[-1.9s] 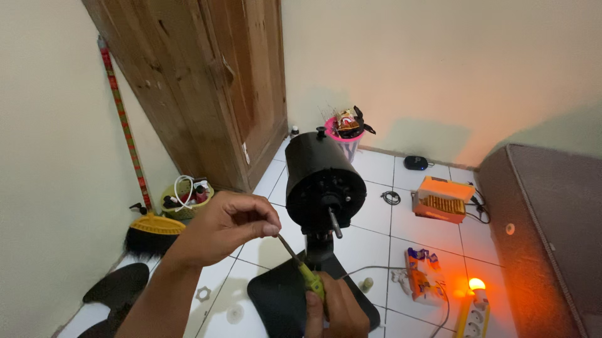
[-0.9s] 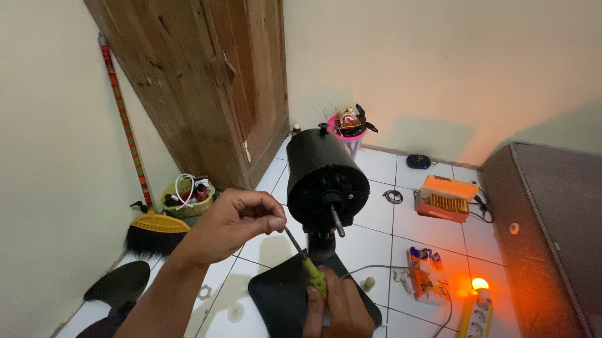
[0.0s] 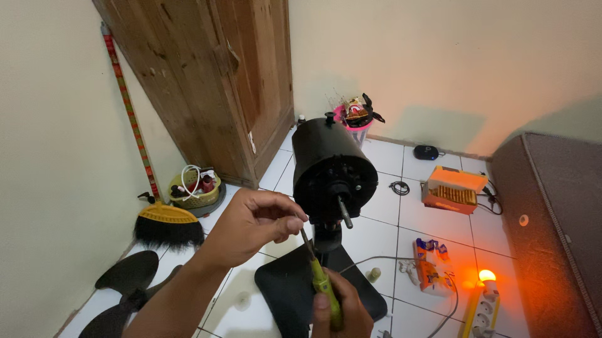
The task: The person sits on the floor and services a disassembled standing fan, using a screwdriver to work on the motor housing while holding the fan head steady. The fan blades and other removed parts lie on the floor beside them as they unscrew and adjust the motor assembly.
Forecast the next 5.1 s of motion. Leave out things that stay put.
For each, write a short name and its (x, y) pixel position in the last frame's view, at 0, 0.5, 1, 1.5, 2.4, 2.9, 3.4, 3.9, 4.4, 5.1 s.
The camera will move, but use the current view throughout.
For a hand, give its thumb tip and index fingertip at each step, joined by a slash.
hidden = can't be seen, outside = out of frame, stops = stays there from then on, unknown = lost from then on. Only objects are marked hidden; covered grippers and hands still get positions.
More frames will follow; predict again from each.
green-handled screwdriver: (318, 271) (345, 271) (347, 272) (345, 262) (343, 261) (344, 254) (339, 249) (343, 238) (329, 235) (334, 235)
small silver screw: (301, 227) (322, 213) (325, 216) (322, 207) (321, 209) (322, 205) (319, 203) stops
left hand: (299, 224)/(303, 221) (302, 238)/(275, 131) (314, 225)/(306, 138) (316, 223)/(307, 139) (319, 229)/(307, 144) stops
right hand: (324, 290)/(329, 274) (348, 293)/(362, 274) (347, 299)/(364, 279) (345, 287)/(361, 261) (342, 292)/(359, 265) (342, 288)/(359, 260) (332, 277)/(359, 274) (347, 255)/(364, 254) (338, 255)/(343, 247) (330, 263)/(348, 256)

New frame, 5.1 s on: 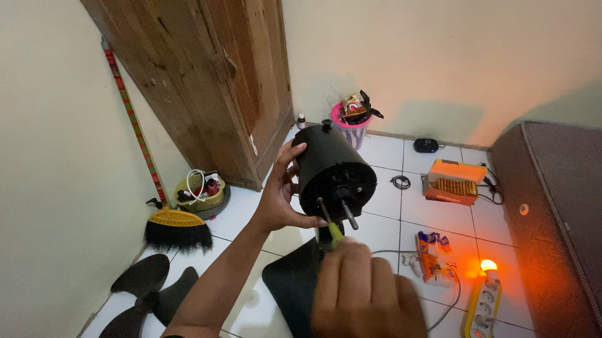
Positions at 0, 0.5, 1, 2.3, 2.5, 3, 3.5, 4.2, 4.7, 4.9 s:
green-handled screwdriver: (336, 233) (332, 233) (345, 230) (345, 228) (347, 223) (341, 215) (336, 212) (344, 226) (398, 207) (399, 217)
black standing fan motor head: (333, 171) (333, 169) (336, 167) (337, 164) (338, 162) (337, 159) (335, 159) (337, 165) (336, 162) (333, 166)
small silver screw: (320, 200) (319, 199) (320, 198) (320, 193) (323, 191) (321, 188) (318, 188) (316, 192) (313, 196) (313, 196)
left hand: (321, 225)/(304, 145) (323, 224)/(303, 145) (327, 223)/(308, 141) (333, 210)/(316, 136) (332, 207)/(317, 133) (331, 203)/(316, 131) (329, 204)/(313, 133) (323, 211)/(312, 134) (321, 210)/(309, 136) (318, 215)/(306, 139)
right hand: (333, 260)/(349, 253) (327, 252)/(351, 242) (354, 247)/(373, 242) (345, 255)/(366, 249) (345, 248)/(372, 248) (344, 241)/(360, 236) (336, 241)/(359, 223) (344, 255)/(360, 251) (396, 226)/(411, 207) (391, 229)/(405, 218)

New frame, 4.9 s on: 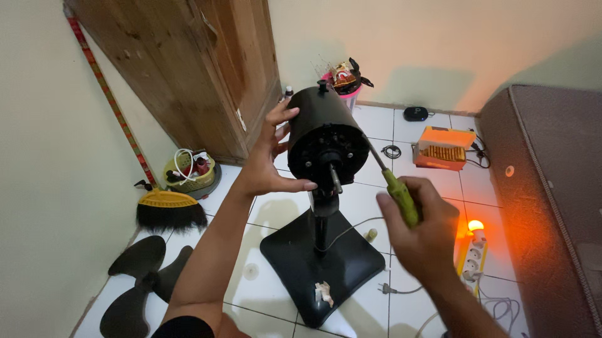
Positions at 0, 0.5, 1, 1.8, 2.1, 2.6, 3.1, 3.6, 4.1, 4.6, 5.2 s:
green-handled screwdriver: (393, 183) (376, 135) (380, 137) (376, 137) (433, 130) (474, 145) (421, 274) (357, 290) (350, 277) (342, 274) (365, 267)
small silver screw: hidden hidden hidden hidden hidden (225, 278) (215, 266) (294, 259) (299, 253) (298, 247) (323, 228)
left hand: (312, 187)/(296, 109) (330, 201)/(307, 124) (329, 199)/(307, 128) (326, 202)/(304, 126) (247, 216)/(228, 192) (234, 267)/(221, 265) (223, 264)/(222, 259) (296, 257)/(295, 258) (298, 247)/(302, 252) (297, 246)/(297, 250) (330, 236)/(329, 232)
right hand: (385, 195)/(399, 185) (356, 152)/(358, 129) (358, 153)/(359, 133) (358, 154)/(360, 131) (423, 134)/(402, 125) (483, 144)/(461, 157) (422, 272)/(411, 266) (362, 308)/(362, 271) (355, 294)/(359, 262) (349, 290)/(354, 264) (365, 278)/(367, 254)

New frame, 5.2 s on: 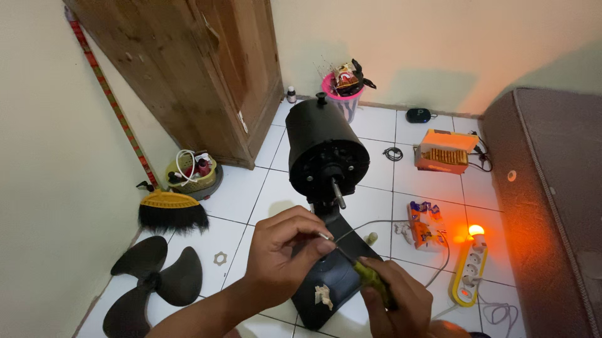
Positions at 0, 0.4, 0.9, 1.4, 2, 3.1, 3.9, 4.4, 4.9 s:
green-handled screwdriver: (365, 272) (372, 265) (389, 226) (376, 214) (372, 208) (370, 207) (373, 212) (347, 229) (364, 268)
small silver screw: (324, 236) (334, 225) (345, 176) (339, 164) (339, 159) (341, 160) (343, 170) (310, 185) (327, 219)
left hand: (330, 244)/(330, 239) (329, 244)/(322, 230) (313, 232)/(308, 143) (331, 205)/(312, 139) (335, 205)/(314, 141) (338, 207)/(318, 141) (319, 198)/(301, 146) (324, 195)/(312, 180) (323, 222)/(328, 215)
right hand: (365, 283)/(367, 260) (376, 275)/(374, 254) (392, 244)/(405, 220) (376, 238)/(394, 215) (371, 235)/(391, 211) (371, 237)/(392, 214) (375, 238)/(395, 218) (357, 257)/(369, 233) (343, 253)/(347, 224)

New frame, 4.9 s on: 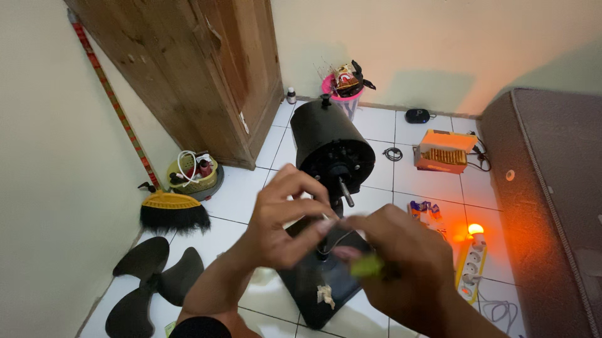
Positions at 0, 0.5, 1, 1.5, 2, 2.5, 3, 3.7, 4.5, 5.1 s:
green-handled screwdriver: (367, 267) (347, 283) (417, 199) (367, 182) (333, 175) (340, 153) (352, 141) (352, 184) (344, 199) (332, 195)
black standing fan motor head: (331, 148) (331, 148) (331, 148) (329, 149) (328, 147) (329, 143) (327, 145) (325, 154) (323, 158) (319, 158)
small silver screw: (330, 219) (334, 235) (380, 181) (344, 166) (333, 158) (336, 157) (338, 156) (339, 173) (331, 181) hidden
left hand: (327, 222)/(331, 214) (329, 247)/(341, 242) (309, 206)/(293, 144) (312, 187)/(306, 120) (314, 186)/(306, 122) (319, 184)/(309, 120) (318, 187)/(309, 124) (315, 202)/(305, 139) (327, 216)/(298, 179) (329, 216)/(301, 181)
right hand: (346, 252)/(350, 223) (337, 250)/(335, 240) (380, 191)/(384, 182) (351, 174)/(352, 164) (349, 168)/(340, 158) (342, 161)/(349, 148) (342, 163)/(343, 124) (344, 175)/(349, 168) (349, 200)/(339, 178) (340, 195)/(332, 176)

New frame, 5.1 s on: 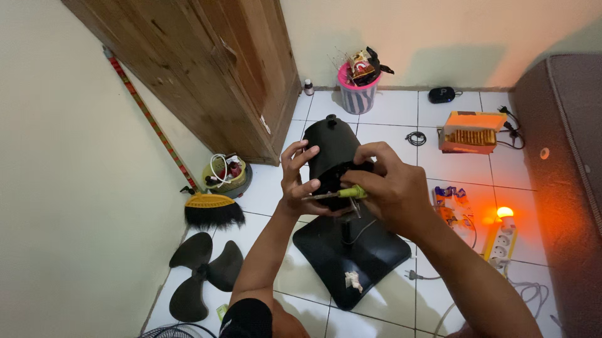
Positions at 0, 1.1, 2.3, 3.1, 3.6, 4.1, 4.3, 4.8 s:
green-handled screwdriver: (349, 192) (341, 185) (354, 170) (344, 222) (398, 184) (396, 173) (398, 173) (381, 185)
left hand: (350, 210)/(319, 182) (352, 206)/(321, 179) (352, 204)/(316, 161) stops
right hand: (357, 192)/(348, 176) (356, 185)/(351, 177) (350, 178)/(342, 150) (361, 200)/(356, 184) (368, 188)/(371, 179) (366, 179)/(367, 171) stops

